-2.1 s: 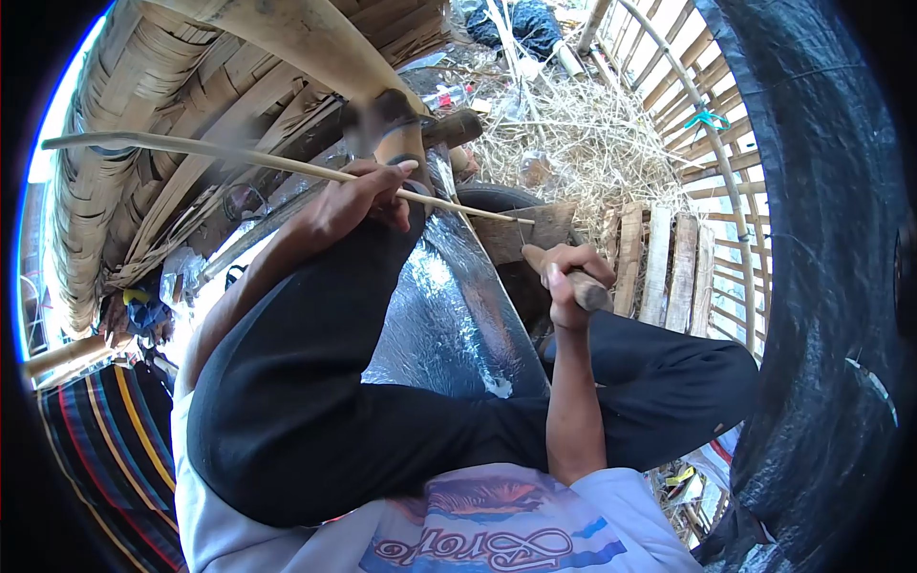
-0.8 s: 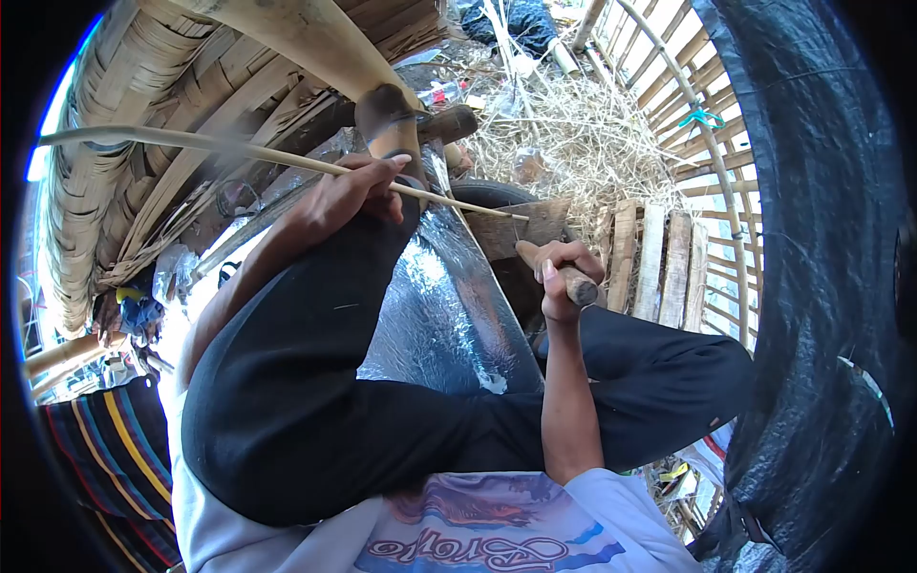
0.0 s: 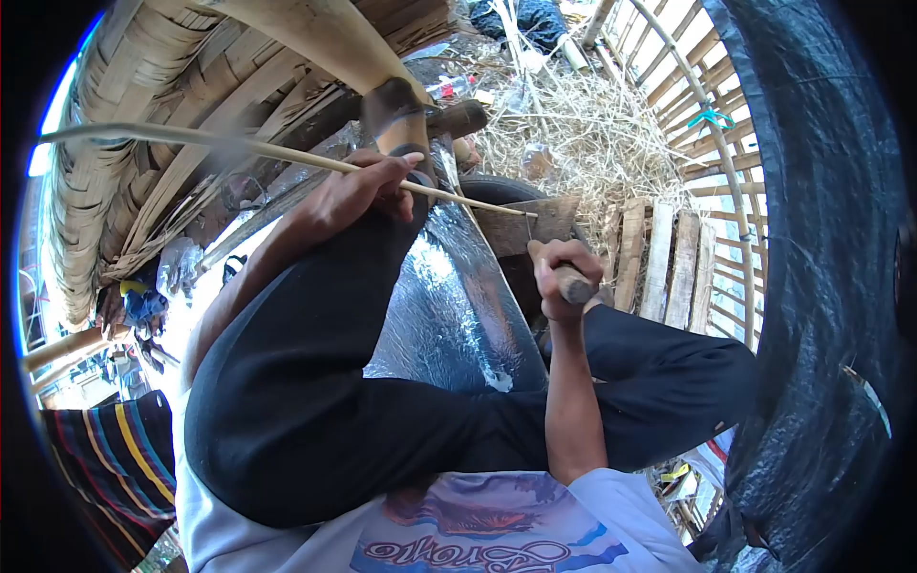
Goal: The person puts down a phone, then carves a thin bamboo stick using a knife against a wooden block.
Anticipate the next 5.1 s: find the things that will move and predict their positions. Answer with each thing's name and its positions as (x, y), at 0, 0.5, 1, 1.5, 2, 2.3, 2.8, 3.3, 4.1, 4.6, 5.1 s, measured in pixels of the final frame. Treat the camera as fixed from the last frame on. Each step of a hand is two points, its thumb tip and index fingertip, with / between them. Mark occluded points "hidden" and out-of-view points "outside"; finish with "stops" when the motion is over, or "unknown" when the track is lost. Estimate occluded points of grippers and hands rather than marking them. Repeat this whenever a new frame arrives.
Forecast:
thin bamboo stick: (287, 153) (281, 151) (278, 154) (278, 164) (287, 177) (283, 170) (280, 169) (281, 168) (277, 168) (278, 170) (288, 204)
left hand: (413, 159)/(410, 197) (411, 158)/(411, 198) (413, 152)/(395, 200) (415, 159)/(422, 185) (410, 178)/(417, 196) (403, 181)/(410, 198) (405, 176)/(412, 197) (405, 176)/(412, 196) (407, 178)/(413, 197) (407, 178)/(410, 200) (416, 196)/(415, 207)
right hand: (538, 262)/(545, 267) (559, 250)/(564, 253) (568, 242)/(572, 247) (599, 259)/(600, 267) (566, 258)/(568, 261) (558, 270)/(561, 273) (557, 271)/(562, 274) (549, 263)/(556, 268) (541, 258)/(549, 265) (560, 248)/(565, 255) (561, 250)/(567, 255)

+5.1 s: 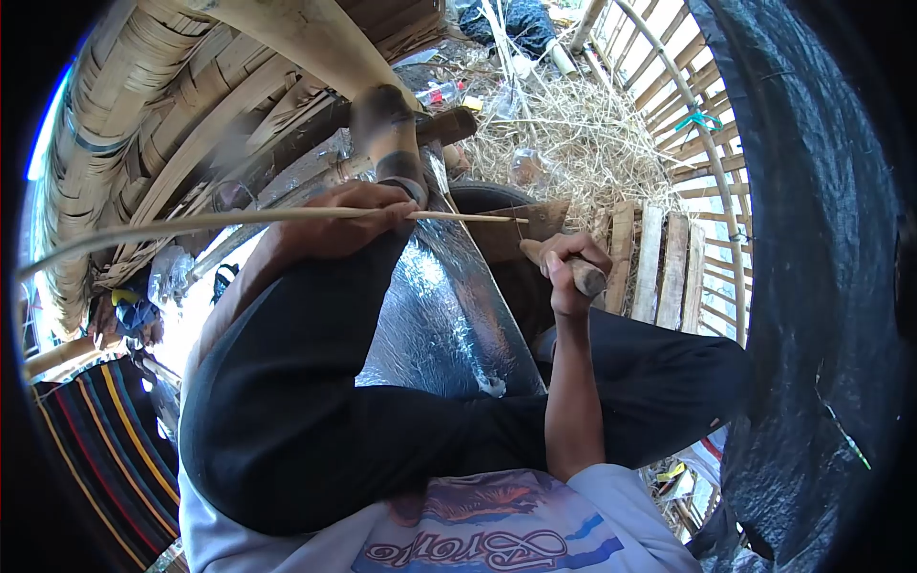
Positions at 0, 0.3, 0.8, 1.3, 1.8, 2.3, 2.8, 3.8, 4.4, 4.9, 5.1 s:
right hand: (552, 256)/(557, 261) (605, 338)/(597, 320) (571, 333)/(574, 323) (559, 292)/(569, 293) (583, 264)/(582, 267) (555, 260)/(563, 265) (577, 262)/(579, 265) (578, 275)/(579, 280) (548, 264)/(556, 269) (586, 248)/(583, 253) (547, 246)/(553, 253)

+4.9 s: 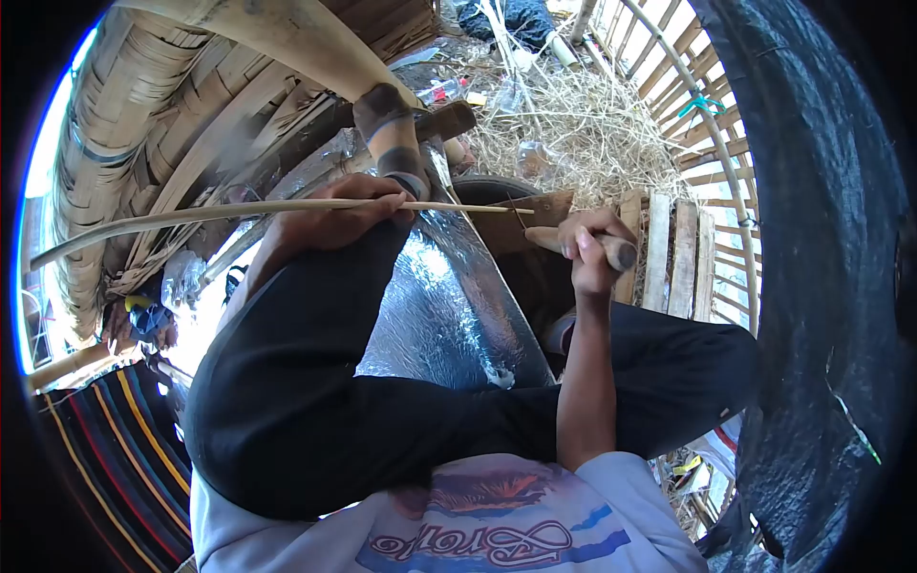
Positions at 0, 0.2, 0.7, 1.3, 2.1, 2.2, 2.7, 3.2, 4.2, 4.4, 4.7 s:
thin bamboo stick: (285, 205) (287, 202) (287, 202) (285, 192) (297, 185) (275, 194) (277, 208) stops
wooden-handled knife: (549, 239) (548, 238) (552, 234) (559, 236) (570, 234) (549, 235) (562, 229) (517, 216) (522, 225) (513, 227) (505, 233)
left hand: (397, 198)/(405, 213) (403, 199)/(408, 214) (401, 196)/(403, 214) (397, 189)/(405, 208) (230, 158)/(266, 140) (163, 174)/(197, 154) (156, 188)/(203, 218) (166, 178)/(205, 216) (173, 174)/(206, 214) (177, 171)/(209, 212) (174, 179)/(209, 220)
right hand: (582, 233)/(580, 239) (545, 233)/(552, 240) (547, 222)/(552, 229) (616, 222)/(612, 223) (654, 227)/(648, 234) (636, 228)/(631, 237) (645, 212)/(644, 219) (587, 216)/(584, 216) (534, 212)/(540, 216) (541, 221)/(542, 225) (539, 244)/(539, 242)

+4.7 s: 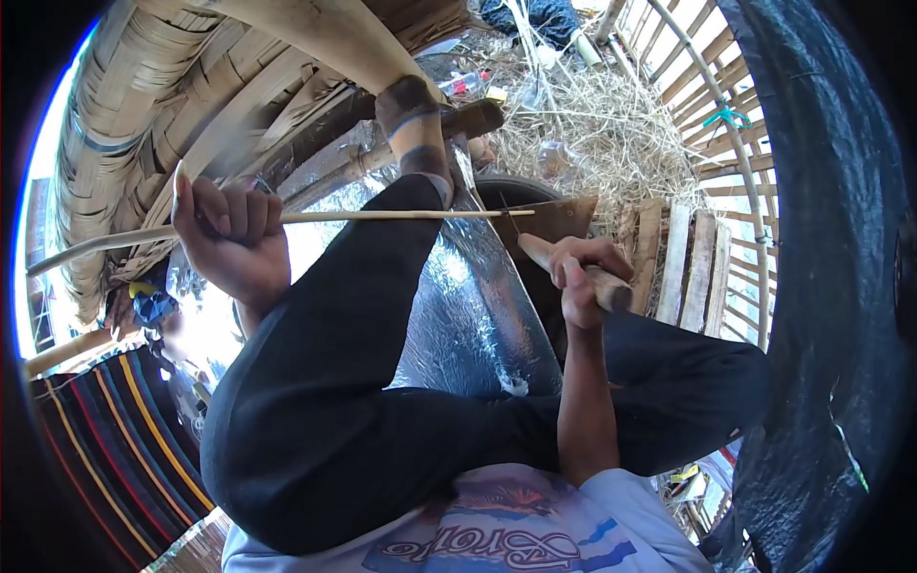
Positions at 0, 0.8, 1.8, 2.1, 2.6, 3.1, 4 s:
wooden-handled knife: (540, 252) (546, 244) (549, 240) (543, 233) (544, 238) stops
left hand: (175, 183)/(216, 230) (175, 175)/(213, 227) (179, 176)/(212, 223) (181, 177)/(213, 226) (178, 182)/(211, 229) (142, 244)/(212, 229) (142, 252)/(215, 242)
right hand: (575, 267)/(574, 264) (565, 241)/(568, 241) (550, 229)/(554, 233) (566, 229)/(568, 231) (576, 233)/(576, 236) (572, 229)/(569, 232) (595, 231)/(592, 233)

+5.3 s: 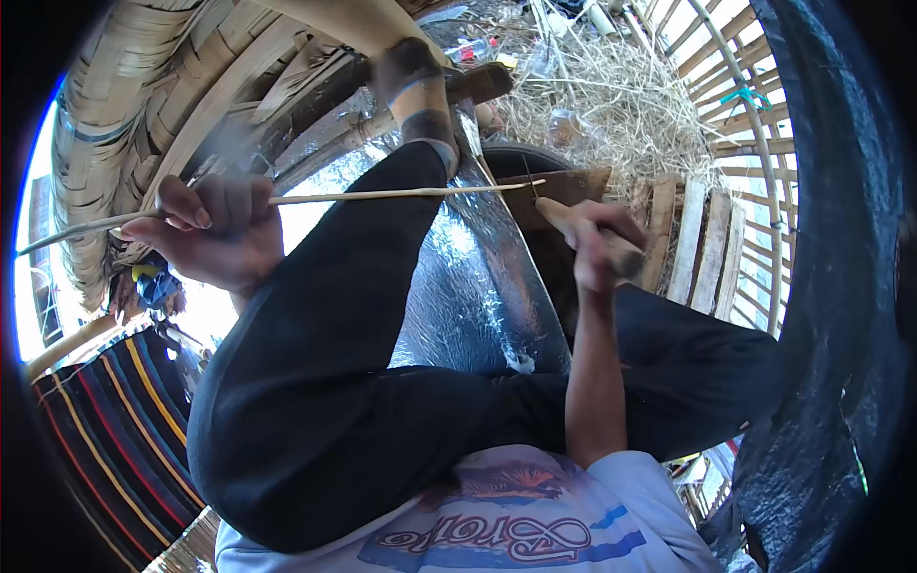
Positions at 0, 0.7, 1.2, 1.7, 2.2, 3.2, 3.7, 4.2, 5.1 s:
left hand: (123, 244)/(194, 229) (120, 237)/(192, 222) (119, 236)/(192, 223) (119, 236)/(193, 223) (122, 241)/(193, 226) (124, 228)/(195, 216) (121, 222)/(196, 210) stops
right hand: (585, 227)/(584, 228) (588, 213)/(590, 215) (586, 210)/(588, 210) (603, 203)/(601, 207) (572, 202)/(576, 207) (575, 209)/(578, 214) (626, 225)/(617, 221) (619, 235)/(615, 231) (594, 232)/(596, 233)

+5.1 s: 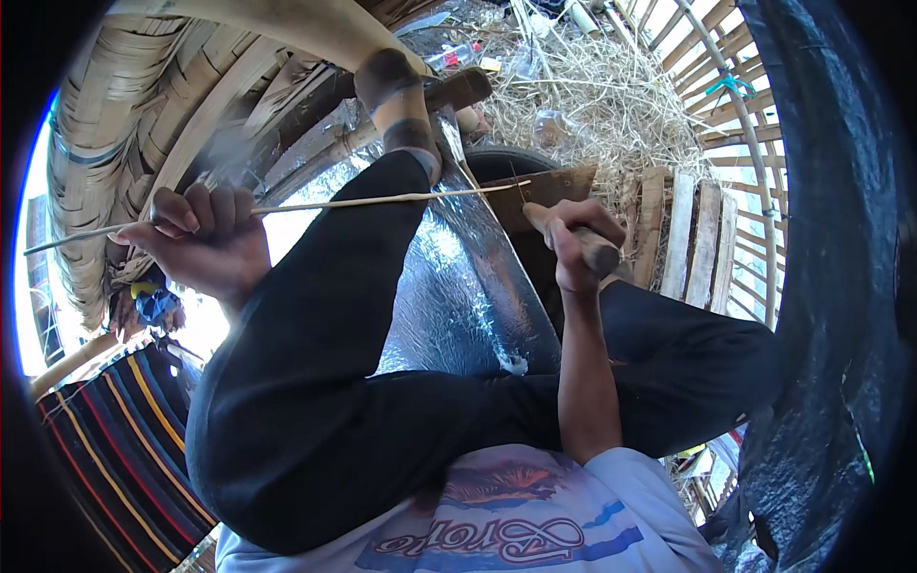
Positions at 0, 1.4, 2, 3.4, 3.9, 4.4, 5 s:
wooden-handled knife: (543, 221) (552, 216) (582, 210) (556, 207) (555, 208) (560, 202) (550, 228)
right hand: (571, 230)/(574, 232) (563, 214)/(564, 217) (672, 200)/(661, 205) (559, 198)/(562, 206) (576, 191)/(577, 201) (584, 189)/(583, 197) (618, 271)/(603, 266)

